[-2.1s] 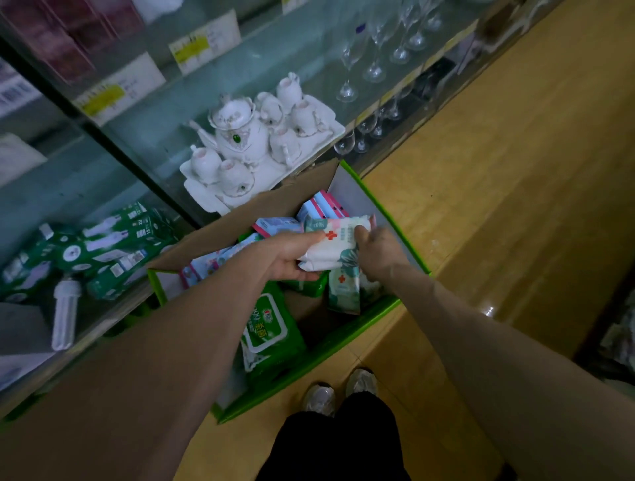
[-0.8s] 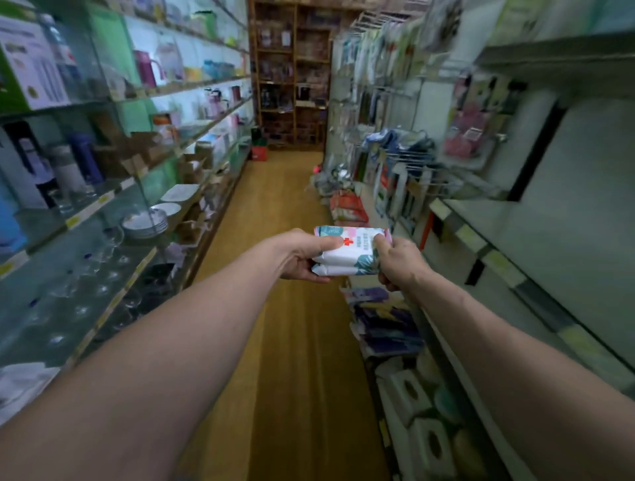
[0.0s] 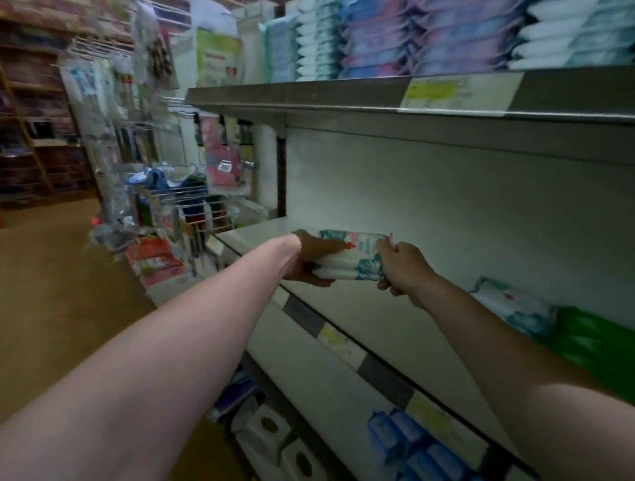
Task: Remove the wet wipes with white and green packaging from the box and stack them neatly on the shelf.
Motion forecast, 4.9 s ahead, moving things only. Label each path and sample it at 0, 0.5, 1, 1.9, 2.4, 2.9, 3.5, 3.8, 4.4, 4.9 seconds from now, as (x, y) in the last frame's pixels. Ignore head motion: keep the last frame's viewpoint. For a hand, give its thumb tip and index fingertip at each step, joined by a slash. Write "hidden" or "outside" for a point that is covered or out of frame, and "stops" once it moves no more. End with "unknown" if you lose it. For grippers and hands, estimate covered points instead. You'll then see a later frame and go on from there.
pair of white and green wet wipe packs: (353, 256) (443, 246) (520, 264) (521, 279) (515, 277) (517, 277) (509, 278) stops
left hand: (346, 249)/(336, 259) (440, 241)/(427, 244) (509, 263)/(499, 263) (478, 281)/(480, 283) (478, 282)/(474, 284) (490, 267)/(478, 275) (498, 272)/(483, 281) (501, 275)/(483, 282) (518, 280)/(487, 306) (512, 272)/(480, 285)
right hand: (379, 239)/(375, 261) (482, 236)/(476, 257) (559, 279)/(562, 281) (558, 301)/(561, 301) (561, 303)/(562, 299) (566, 300)/(567, 296) (518, 285)/(538, 285) (524, 312)/(539, 283) (520, 309)/(541, 281) (511, 304)/(533, 276)

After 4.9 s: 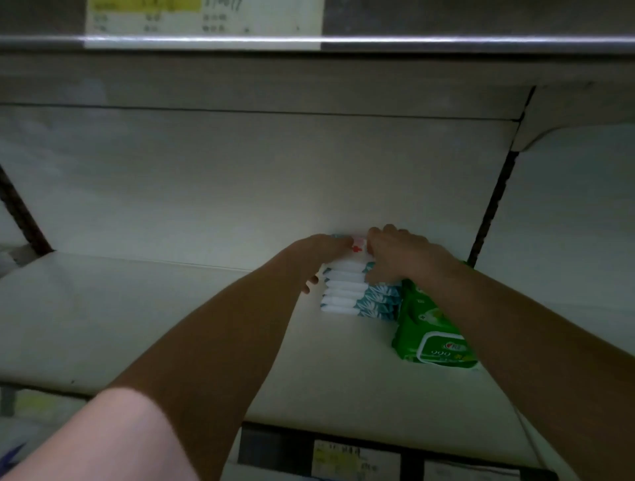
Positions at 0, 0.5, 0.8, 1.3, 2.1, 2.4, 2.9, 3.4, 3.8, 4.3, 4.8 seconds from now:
left hand: (354, 244)/(330, 264) (199, 278)/(185, 293) outside unknown
right hand: (364, 278)/(370, 241) (239, 279)/(234, 266) outside unknown

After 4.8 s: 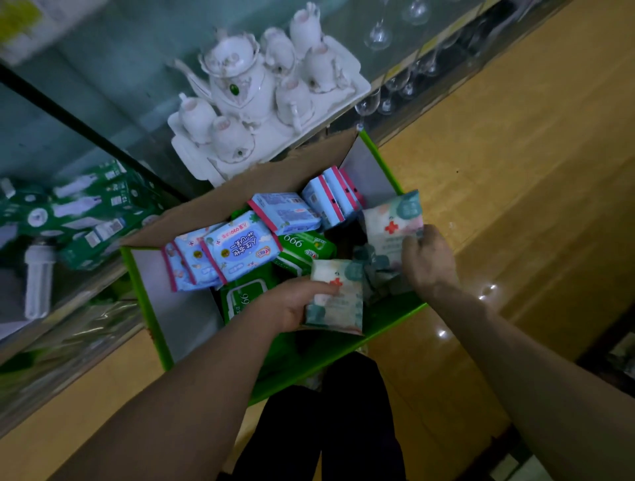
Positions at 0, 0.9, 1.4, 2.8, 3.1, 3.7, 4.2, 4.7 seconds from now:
white and green wet wipe pack: (335, 296) (335, 267) (348, 251) hidden hidden hidden hidden hidden
white and green wet wipe pack: (394, 229) (341, 240) (367, 231) hidden hidden hidden hidden hidden
left hand: (339, 292)/(345, 292) (356, 233)/(351, 236) (362, 175)/(354, 192) unknown
right hand: (412, 234)/(417, 233) (361, 232)/(370, 242) (387, 200)/(390, 225) unknown

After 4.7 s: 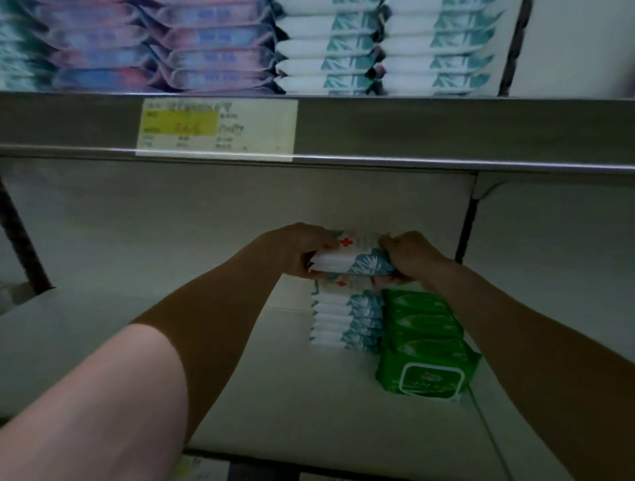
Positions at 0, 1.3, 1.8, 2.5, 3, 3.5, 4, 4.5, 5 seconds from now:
white and green wet wipe pack: (350, 268) (350, 289) (349, 291) (353, 296) (353, 296) hidden hidden hidden hidden
white and green wet wipe pack: (351, 252) (350, 274) (349, 277) (345, 279) (349, 277) hidden hidden hidden hidden
left hand: (337, 247)/(336, 250) (333, 277)/(325, 279) unknown
right hand: (382, 238)/(385, 259) (371, 269)/(376, 291) (337, 287)/(343, 269) (337, 284)/(340, 259) (173, 361)/(171, 323) unknown

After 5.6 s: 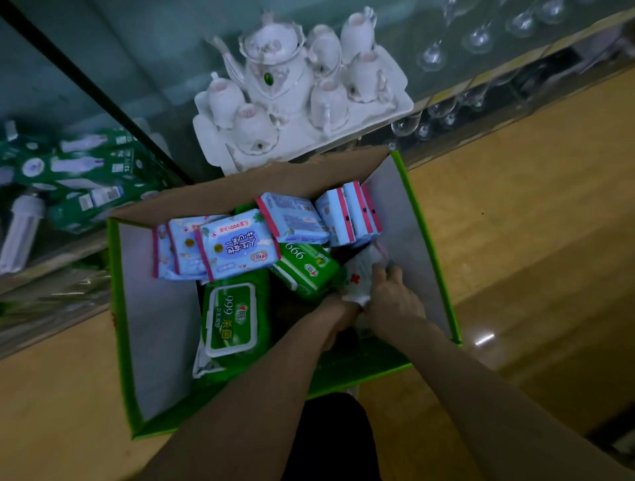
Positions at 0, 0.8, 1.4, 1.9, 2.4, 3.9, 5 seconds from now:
white and green wet wipe pack: (363, 276) (351, 318) (352, 317) (351, 318) (347, 327) (336, 279) (354, 209)
white and green wet wipe pack: hidden hidden hidden hidden (351, 281) (372, 301) (348, 241)
left hand: (374, 301)/(362, 304) (321, 320)/(314, 323) (332, 312)/(329, 312) (329, 316)/(329, 314) (326, 328)/(329, 326) (340, 282)/(337, 272) (337, 194)/(341, 199)
right hand: (366, 303)/(378, 263) (338, 277)/(326, 258) unknown

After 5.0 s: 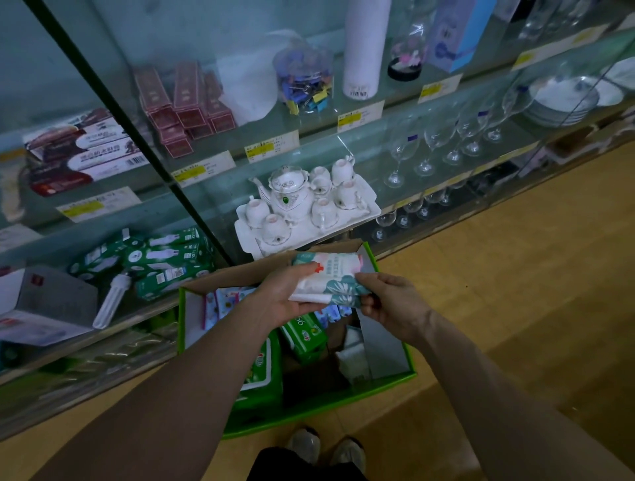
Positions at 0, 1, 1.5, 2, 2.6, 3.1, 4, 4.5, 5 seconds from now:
white and green wet wipe pack: (328, 277) (505, 265) hidden hidden hidden hidden hidden hidden hidden
white and green wet wipe pack: (326, 295) (479, 287) hidden hidden hidden hidden hidden hidden hidden
left hand: (320, 269)/(324, 272) (510, 229)/(491, 252) unknown
right hand: (356, 278)/(355, 286) (593, 283)/(559, 301) unknown

